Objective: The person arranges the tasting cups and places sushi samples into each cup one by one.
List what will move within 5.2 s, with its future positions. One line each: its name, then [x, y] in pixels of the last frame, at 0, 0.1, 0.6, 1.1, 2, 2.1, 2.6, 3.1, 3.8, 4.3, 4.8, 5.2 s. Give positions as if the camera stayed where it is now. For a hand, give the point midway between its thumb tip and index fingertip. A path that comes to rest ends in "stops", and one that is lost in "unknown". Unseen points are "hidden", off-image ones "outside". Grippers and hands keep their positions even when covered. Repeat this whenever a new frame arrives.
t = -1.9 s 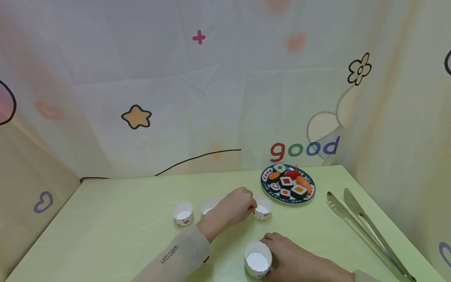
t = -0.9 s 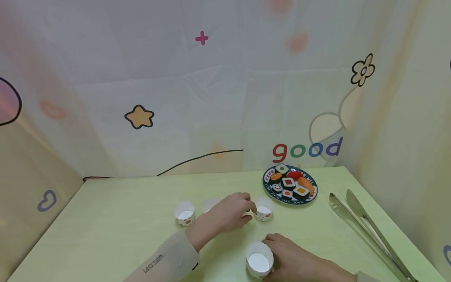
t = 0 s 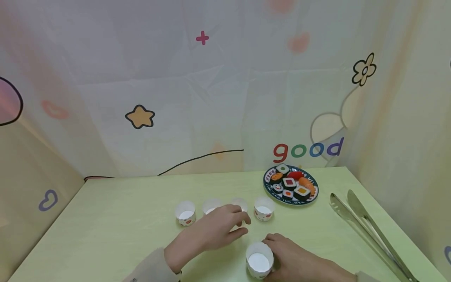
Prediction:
white patterned paper cup: hidden hidden hidden hidden [256, 258] [256, 257] [255, 253] [251, 247] [233, 241] [215, 234] [202, 236] [192, 238]
left hand: [249, 223] [248, 225] [248, 239] [248, 257] [246, 257] [246, 256] [243, 252] [242, 247] [225, 242] [210, 235] [198, 238] [189, 240]

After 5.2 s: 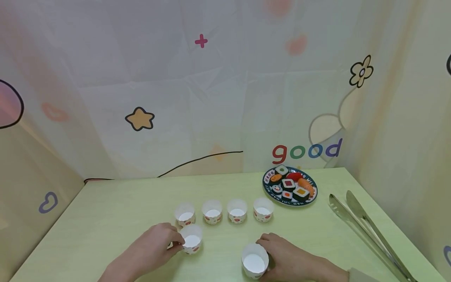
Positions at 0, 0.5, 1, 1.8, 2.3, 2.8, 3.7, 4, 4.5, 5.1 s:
white patterned paper cup: [191, 239] [183, 240] stops
left hand: [189, 241] [182, 243] [178, 243] [187, 236] [194, 234] [211, 239] [243, 253] [245, 255] [244, 258] [243, 262]

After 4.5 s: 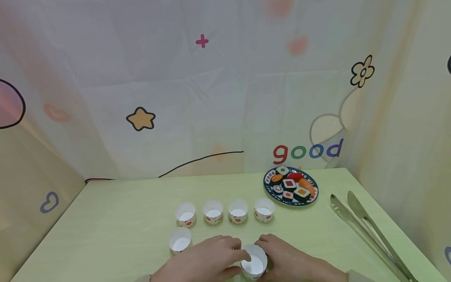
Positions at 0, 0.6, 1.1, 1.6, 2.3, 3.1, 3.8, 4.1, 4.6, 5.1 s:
stack of white patterned paper cups: [254, 262] [255, 263] [254, 263] [254, 265] [253, 268] stops
white patterned paper cup: hidden [254, 261] [254, 262] [253, 259] [252, 256] [253, 259] [253, 257] [253, 257] [252, 253] [248, 248]
left hand: [245, 259] [244, 262] [244, 262] [243, 260] [242, 255] [243, 256] [243, 257] [242, 256] [242, 252] [238, 247]

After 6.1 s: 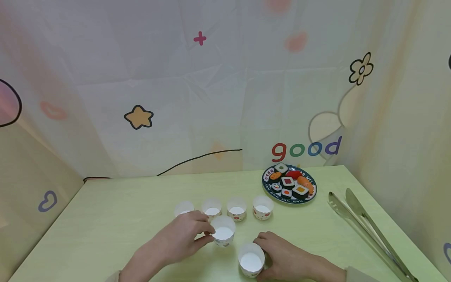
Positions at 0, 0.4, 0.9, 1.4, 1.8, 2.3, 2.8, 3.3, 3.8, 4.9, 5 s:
stack of white patterned paper cups: [252, 260] [251, 260] [251, 260] [251, 260] [252, 260] [252, 260] [251, 261] [251, 260] [252, 261] [253, 269] [254, 269]
white patterned paper cup: [223, 231] [216, 232] [213, 237] stops
left hand: [217, 232] [210, 235] [207, 238] [205, 239] [207, 239] [216, 238] [231, 244] [243, 256] [242, 259] [242, 254] [243, 251]

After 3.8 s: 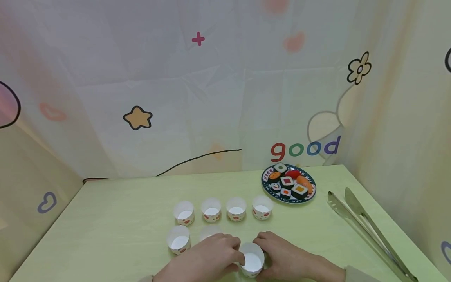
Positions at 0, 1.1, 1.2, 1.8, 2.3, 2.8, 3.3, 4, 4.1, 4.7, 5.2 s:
stack of white patterned paper cups: [252, 261] [253, 269] [253, 269] [254, 263] [255, 262] [255, 264] [256, 265] [255, 265] [256, 265] [264, 257] [271, 241]
white patterned paper cup: [251, 259] [251, 252] [250, 250] [246, 236] [243, 231] [241, 231] [242, 235] stops
left hand: [241, 259] [242, 254] [242, 251] [239, 240] [237, 233] [234, 233] [236, 236] [234, 240] [234, 239] [231, 235] [226, 229]
right hand: [251, 257] [251, 256] [251, 255] [252, 256] [254, 258] [254, 259] [256, 258] [256, 258] [255, 258] [263, 254] [271, 238]

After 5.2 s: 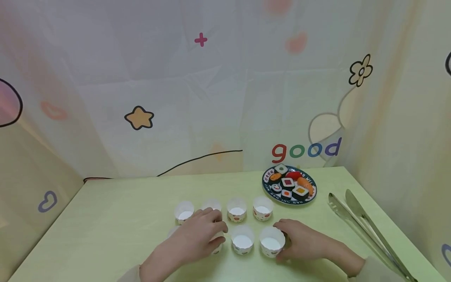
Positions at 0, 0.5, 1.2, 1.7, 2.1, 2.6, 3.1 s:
left hand: [227, 230] [219, 221] [199, 201] [188, 200] [190, 205] [192, 205] [192, 209]
right hand: [272, 239] [272, 235] [272, 236] [275, 236] [282, 238] [295, 232] [316, 221]

